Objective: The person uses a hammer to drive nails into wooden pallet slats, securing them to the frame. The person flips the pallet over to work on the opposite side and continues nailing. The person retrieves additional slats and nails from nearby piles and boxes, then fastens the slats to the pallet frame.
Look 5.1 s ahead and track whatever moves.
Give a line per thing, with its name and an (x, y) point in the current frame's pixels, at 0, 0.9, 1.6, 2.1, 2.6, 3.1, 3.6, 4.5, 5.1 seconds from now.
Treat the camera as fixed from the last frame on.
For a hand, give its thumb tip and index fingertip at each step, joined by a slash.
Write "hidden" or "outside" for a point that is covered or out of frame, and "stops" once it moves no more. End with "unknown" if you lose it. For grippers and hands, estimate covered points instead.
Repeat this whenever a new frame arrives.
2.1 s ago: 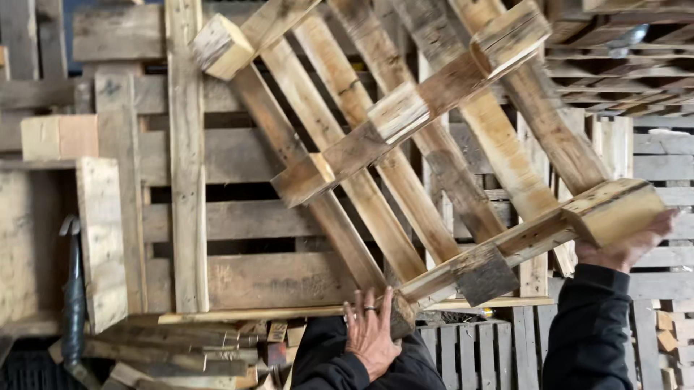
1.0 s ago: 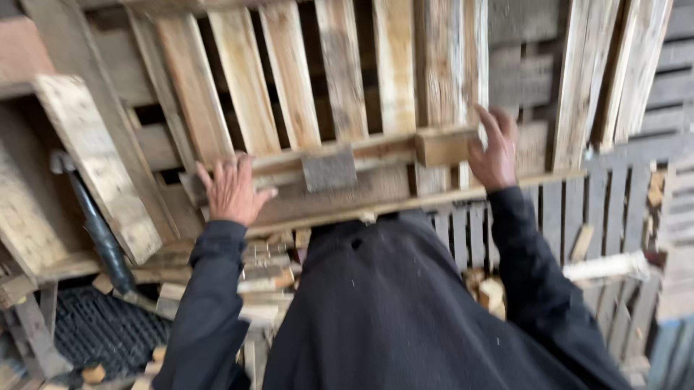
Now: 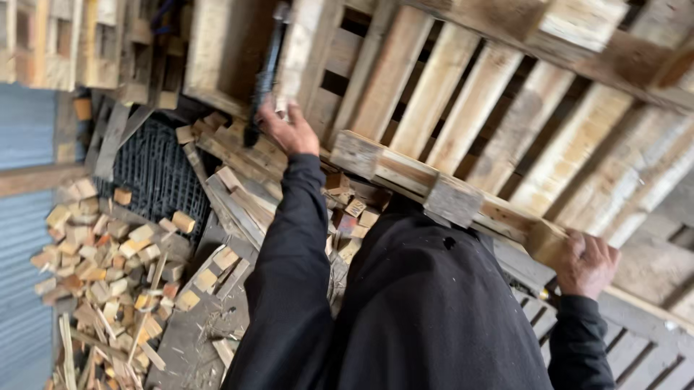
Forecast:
wooden pallet with blocks: (531, 97) (554, 45) stops
claw hammer with black grip: (268, 74) (431, 95) (468, 136) (475, 126) (520, 91) (532, 75) (528, 83) (488, 95) (510, 93)
left hand: (295, 97)/(276, 90) (411, 158)/(404, 155) outside outside outside outside outside outside outside
right hand: (579, 234)/(569, 232) (481, 155)/(475, 131) (495, 165)/(510, 158) (497, 122)/(508, 120) (510, 118)/(508, 141) (524, 99)/(518, 120) (515, 112)/(511, 130) (489, 123)/(493, 137) (491, 114)/(483, 128)

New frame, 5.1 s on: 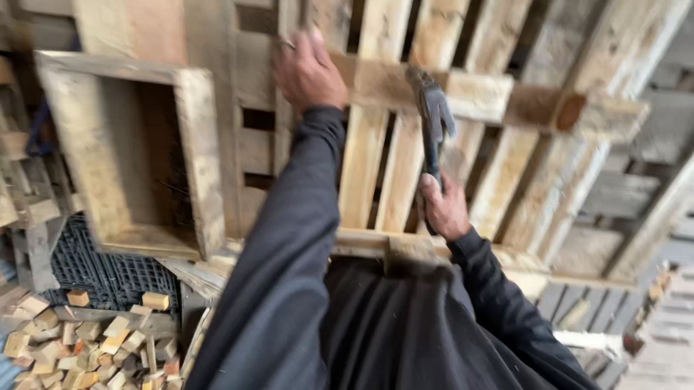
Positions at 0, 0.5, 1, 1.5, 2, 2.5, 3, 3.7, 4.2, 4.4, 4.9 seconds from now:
claw hammer with black grip: (433, 146) (490, 195) (554, 185) (504, 182) (500, 217) (522, 178) (545, 177) (572, 204) (534, 302) (507, 314) (463, 315)
left hand: (313, 32)/(311, 34) (365, 36)/(359, 18) (476, 56)/(469, 40) (471, 56)/(466, 42) (467, 52)/(461, 39) (459, 48)/(452, 36) (470, 47)/(464, 34) (504, 75)/(496, 65) (500, 200)/(490, 188) (423, 247)/(413, 239) (417, 234)/(407, 232)
right hand: (421, 170)/(418, 179) (479, 230)/(472, 233) (574, 192)/(549, 209) (509, 205)/(509, 221) (520, 239)/(534, 233) (537, 215)/(551, 213) (547, 206)/(549, 197) (543, 224)/(524, 230) (525, 328)/(512, 327) (496, 339)/(488, 348) (461, 345)/(466, 346)

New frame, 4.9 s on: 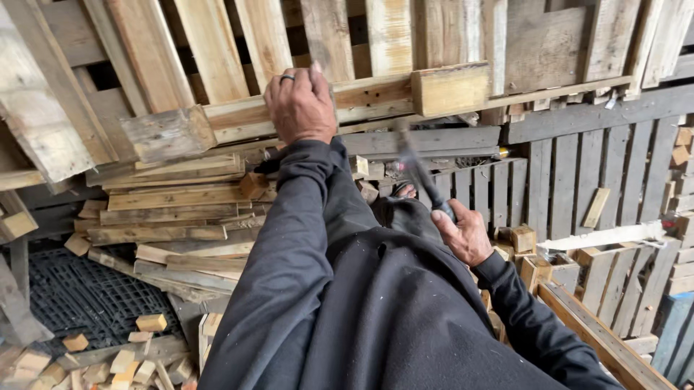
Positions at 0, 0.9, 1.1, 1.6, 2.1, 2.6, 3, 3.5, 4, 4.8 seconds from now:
claw hammer with black grip: (425, 179) (428, 144) (430, 144) (488, 176) (485, 173) (427, 156) (419, 237) (455, 156) (402, 138) (402, 135)
left hand: (314, 70)/(310, 80) (312, 67)/(309, 87) (314, 68)/(308, 90) (316, 77)/(310, 86) (320, 80)/(315, 92) (316, 80)/(310, 95) (313, 71)/(310, 92) (312, 65)/(310, 81) (300, 66)/(296, 52) (304, 70)/(299, 56)
right hand: (432, 212)/(442, 217) (414, 166)/(421, 164) (411, 186)/(418, 187) (436, 198)/(433, 200) (441, 202)/(431, 205) (418, 178)/(420, 187) (435, 220)/(442, 200) (434, 185)/(434, 196) (415, 171)/(423, 180) (415, 162)/(418, 178)

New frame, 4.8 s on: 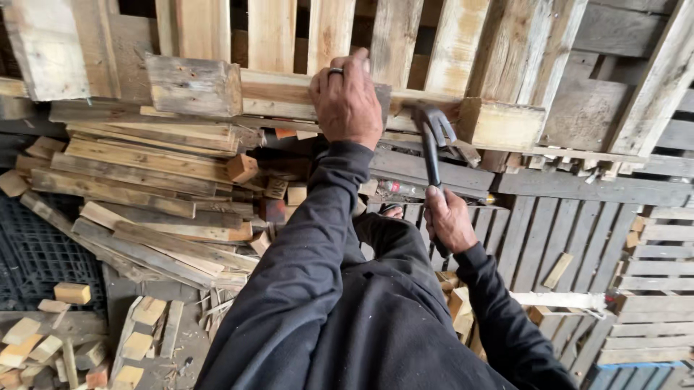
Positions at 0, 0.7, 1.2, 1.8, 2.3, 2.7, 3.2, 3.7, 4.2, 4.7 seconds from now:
claw hammer with black grip: (432, 163) (412, 165) (347, 175) (291, 250) (314, 253) (304, 204) (310, 225) (344, 196) (322, 139) (299, 135)
left hand: (360, 70)/(359, 55) (178, 27)/(163, 24) (189, 40)/(185, 44) (176, 32)/(177, 37) (183, 35)/(181, 40) (181, 35)/(183, 48) (176, 33)/(182, 45) (182, 34)/(185, 41) (182, 29)/(186, 39) (173, 30)/(175, 36)
right hand: (439, 192)/(435, 209) (419, 202)/(416, 200) (365, 218)/(377, 211) (336, 251)/(346, 229) (337, 252)/(347, 223) (332, 237)/(341, 221) (337, 236)/(345, 212) (326, 209)/(331, 195) (343, 179)/(358, 186) (326, 176)/(339, 176)

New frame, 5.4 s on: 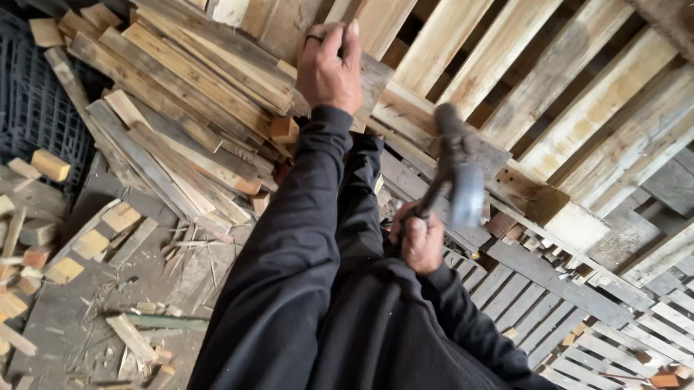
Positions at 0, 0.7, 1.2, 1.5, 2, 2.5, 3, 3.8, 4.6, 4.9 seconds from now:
claw hammer with black grip: (442, 179) (530, 69) (503, 51) (503, 51) (503, 51) (503, 51) hidden hidden hidden hidden
pale wooden block: hidden hidden hidden hidden hidden (360, 176) (360, 176) (363, 186) (311, 121) (311, 121)
dark grey wooden block: hidden hidden hidden hidden hidden hidden hidden (347, 203) (314, 147) (314, 147)
left hand: (353, 29)/(347, 32) (353, 40)/(350, 43) (451, 86)/(443, 66) (482, 111)/(470, 82) (489, 108)/(475, 77) (380, 210)/(374, 196) (319, 218)/(307, 220) (346, 190)/(350, 203) (330, 175)/(335, 175) (331, 164)/(336, 160)
right hand: (411, 208)/(396, 218) (551, 129)/(563, 114) (441, 118)/(440, 97) (435, 108)/(433, 82) (436, 107)/(439, 89) (474, 98)/(466, 88) (308, 202)/(308, 196) (353, 177)/(361, 173) (272, 88)/(280, 92) (250, 73)/(254, 78)

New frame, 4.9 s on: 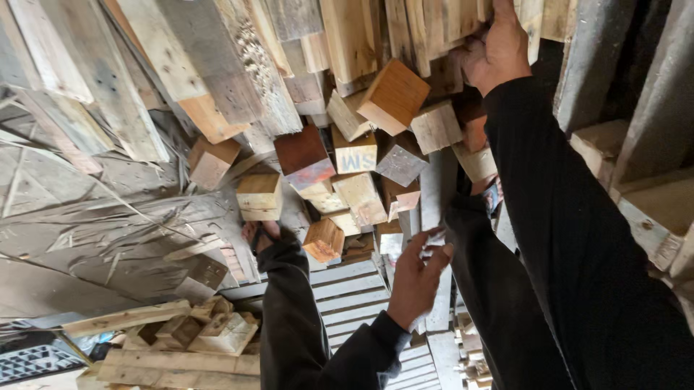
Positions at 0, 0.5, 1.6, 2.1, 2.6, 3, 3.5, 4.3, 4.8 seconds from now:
bunch of thin wooden slats: hidden (466, 11) hidden (458, 60) (428, 187) (374, 175) (288, 178) (289, 164) (290, 268)
brown wooden slat: hidden hidden hidden (478, 53) (451, 185) (405, 172) (392, 150) (450, 39) (531, 78)
left hand: (445, 246)/(440, 229) (427, 234)/(427, 221) (413, 219)/(420, 205) (391, 230)/(393, 204) (484, 284)/(475, 255) (443, 242)/(410, 219) (373, 247)/(348, 215) (376, 277)/(358, 249) (397, 389)/(376, 324)

